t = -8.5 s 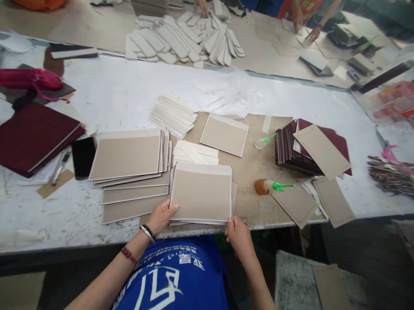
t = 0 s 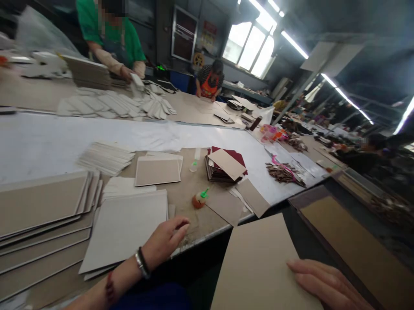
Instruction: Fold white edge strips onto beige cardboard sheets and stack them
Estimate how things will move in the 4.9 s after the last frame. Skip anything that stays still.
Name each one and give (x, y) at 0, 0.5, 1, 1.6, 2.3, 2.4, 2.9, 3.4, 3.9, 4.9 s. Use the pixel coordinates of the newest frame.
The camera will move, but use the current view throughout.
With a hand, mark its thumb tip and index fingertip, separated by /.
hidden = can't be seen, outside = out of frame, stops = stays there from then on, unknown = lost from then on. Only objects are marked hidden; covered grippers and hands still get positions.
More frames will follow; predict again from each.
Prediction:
beige cardboard sheet: hidden (195, 234) (155, 254) (149, 200) (128, 243) (131, 236) (130, 230) stops
left hand: (190, 226)/(191, 227) (171, 206)/(178, 211) (124, 229)/(122, 238) unknown

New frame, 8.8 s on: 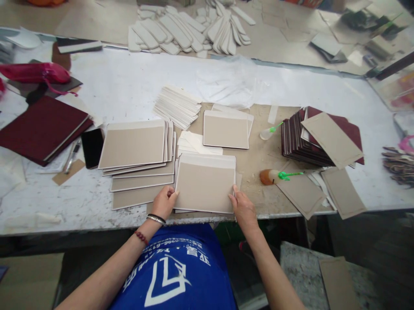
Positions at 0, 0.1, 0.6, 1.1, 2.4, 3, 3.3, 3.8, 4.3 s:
beige cardboard sheet: (205, 187) (205, 186) (205, 187) (204, 186) (205, 185) (206, 187) (205, 188) (208, 188) (218, 208)
left hand: (178, 192)/(175, 194) (178, 192)/(175, 194) (181, 193)/(176, 195) (183, 193)/(174, 196) (182, 193)/(175, 197) (182, 195)/(177, 198) (181, 193)/(176, 195) (181, 185)/(184, 179) (191, 198)/(194, 188)
right hand: (232, 196)/(234, 187) (232, 197)/(234, 187) (232, 196)/(234, 187) (232, 196)/(234, 187) (236, 189)/(236, 180) (236, 214)/(232, 207) (236, 205)/(235, 215) (236, 207)/(230, 205) (257, 192)/(242, 187)

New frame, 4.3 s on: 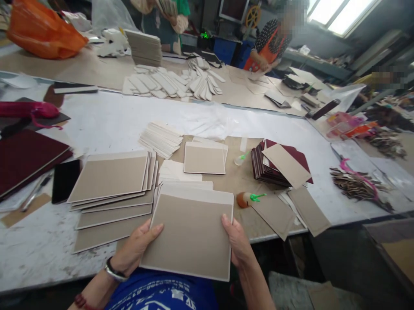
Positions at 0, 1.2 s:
beige cardboard sheet: (191, 233) (181, 216)
left hand: (164, 226)/(170, 216) (163, 211)/(165, 210)
right hand: (224, 214)/(214, 211) (194, 200)/(202, 188)

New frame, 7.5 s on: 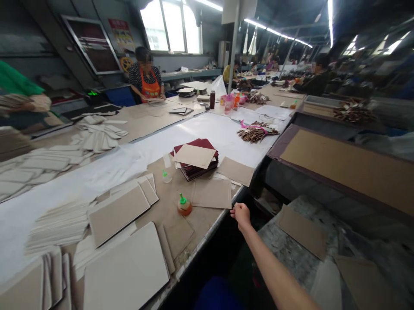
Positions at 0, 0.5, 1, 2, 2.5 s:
beige cardboard sheet with glue marks: (212, 194) (212, 193) (223, 207) (135, 273) (94, 287)
right hand: (234, 202)/(232, 205) (231, 201)/(229, 204) (244, 217)/(245, 222) (188, 278)/(189, 289) (135, 292)/(144, 299)

